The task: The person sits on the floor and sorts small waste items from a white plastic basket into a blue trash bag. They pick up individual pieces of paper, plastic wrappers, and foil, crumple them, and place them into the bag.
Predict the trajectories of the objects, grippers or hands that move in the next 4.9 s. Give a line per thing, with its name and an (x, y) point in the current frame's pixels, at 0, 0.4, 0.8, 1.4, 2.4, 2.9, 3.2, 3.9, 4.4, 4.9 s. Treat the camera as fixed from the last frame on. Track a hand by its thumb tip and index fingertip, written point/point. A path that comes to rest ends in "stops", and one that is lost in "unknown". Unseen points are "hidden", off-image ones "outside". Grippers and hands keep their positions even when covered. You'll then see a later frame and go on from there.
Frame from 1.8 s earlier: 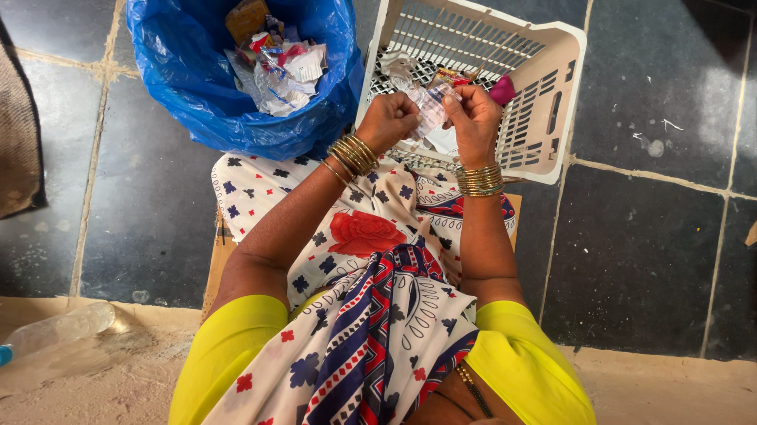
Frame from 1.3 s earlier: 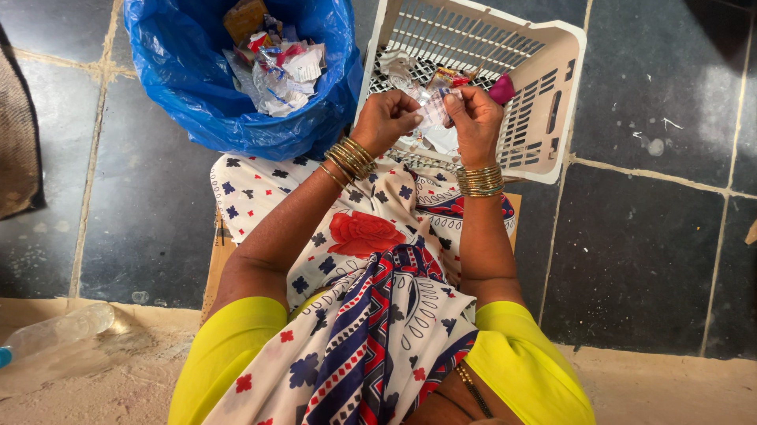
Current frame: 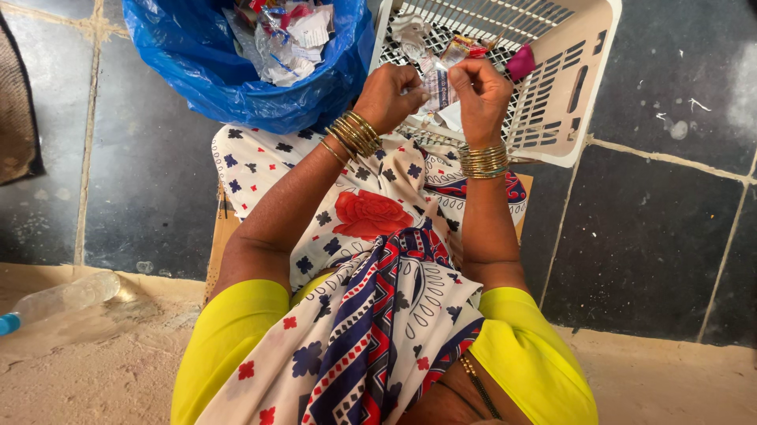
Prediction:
white wrapper with blue print: (436, 89) (359, 21) (311, 19) (318, 26) outside outside (307, 1) (308, 15) (310, 20) (307, 21)
orange and white snack wrapper: (457, 51) (457, 51) (457, 51) (457, 51) (476, 14) (464, 12) (466, 17) (472, 30) (469, 52) (467, 56)
left hand: (424, 95)/(415, 97) (345, 28)/(348, 40) (298, 25)/(297, 38) (305, 19)/(293, 40) (310, 5)/(295, 23) (312, 10)/(297, 26) (311, 13)/(296, 28) (306, 21)/(285, 13) (300, 23)/outside (291, 11)/outside
right hand: (451, 69)/(454, 72) (472, 72)/(469, 77) (521, 62)/(516, 66) (503, 29)/(501, 28) (450, 64)/(443, 42) (461, 50)/(444, 25) (449, 59)/(443, 47) (471, 37)/outside (469, 61)/(482, 37) (478, 89)/(467, 83)

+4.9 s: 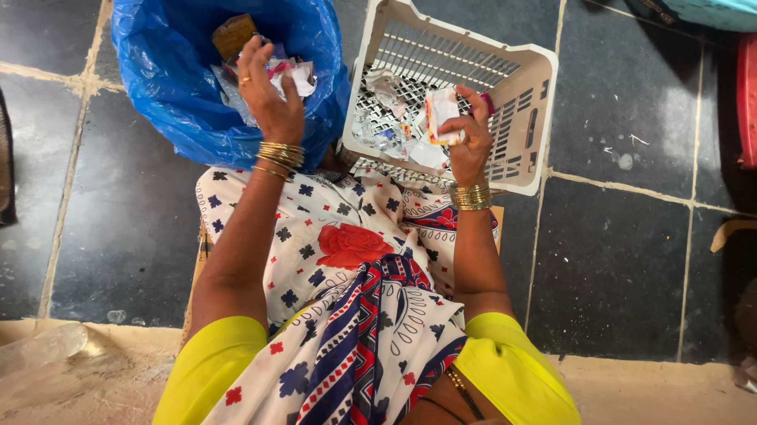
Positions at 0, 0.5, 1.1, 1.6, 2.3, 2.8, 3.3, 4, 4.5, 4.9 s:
orange and white snack wrapper: (442, 116) (411, 128) (410, 144) (409, 150) (418, 151) (406, 163) (408, 164) (420, 145) stops
left hand: (284, 73)/(268, 47) (415, 134)/(414, 134) (398, 139)/(394, 141) (401, 135)/(398, 134) (404, 158)/(400, 157) (407, 133)/(400, 131) (399, 142)/(395, 140) (401, 157)/(395, 160) (401, 155)/(394, 161) (406, 143)/(400, 138)
right hand: (453, 135)/(442, 130) (408, 150)/(410, 156) (422, 137)/(424, 122) (416, 139)/(419, 138) (439, 131)/(439, 136) (413, 145)/(421, 146) (419, 144)/(423, 145) (418, 140)/(429, 137) (413, 151)/(411, 147) (404, 158)/(405, 154)

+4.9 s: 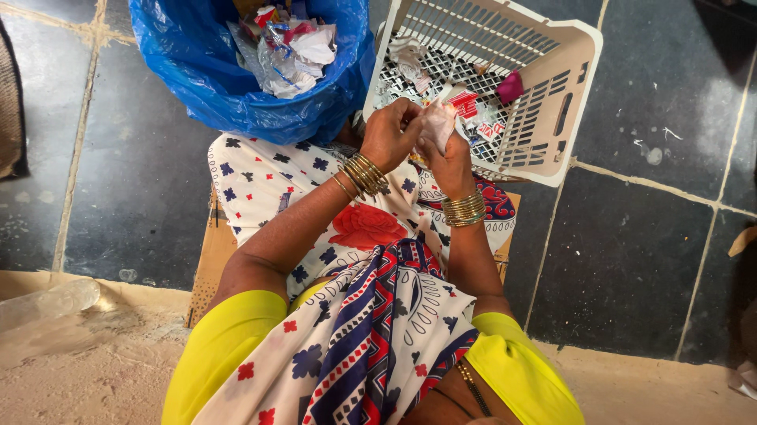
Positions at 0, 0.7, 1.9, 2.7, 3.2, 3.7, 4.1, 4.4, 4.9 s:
orange and white snack wrapper: (435, 125) (432, 140) (428, 148) (420, 128) (425, 127) (423, 128) (405, 117) (429, 129) (431, 133)
left hand: (424, 121)/(417, 115) (411, 140)/(439, 121) (414, 125)/(412, 130) (414, 117)/(409, 115) (418, 125)/(409, 131) (415, 114)/(410, 125) (393, 106)/(384, 116) (422, 124)/(413, 115) (403, 114)/(410, 94)
right hand: (420, 137)/(421, 133) (449, 116)/(436, 127) (431, 130)/(432, 124) (424, 129)/(423, 129) (429, 129)/(428, 129) (435, 125)/(446, 105) (488, 118)/(480, 107) (438, 125)/(465, 95) (448, 126)/(455, 126)

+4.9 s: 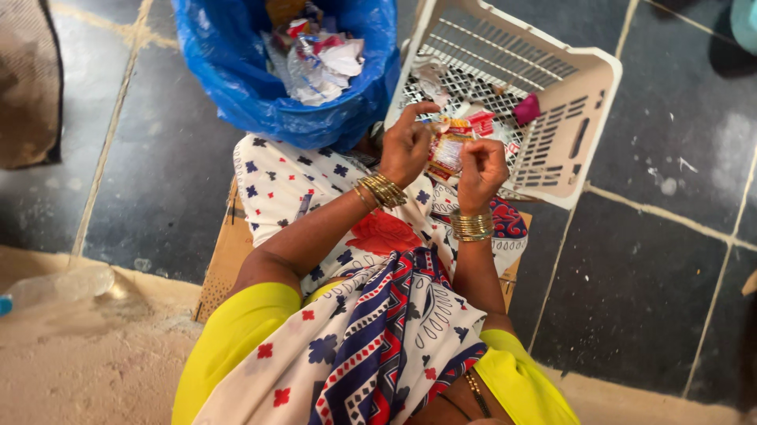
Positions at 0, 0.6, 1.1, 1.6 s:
orange and white snack wrapper: (450, 149) (441, 141) (417, 162) (398, 129)
left hand: (425, 130)/(432, 111) (428, 144)/(426, 139) (411, 151)/(407, 149) (379, 112)/(378, 116)
right hand: (466, 144)/(473, 144) (440, 149)/(448, 143) (429, 157)/(433, 154) (448, 150)/(450, 147)

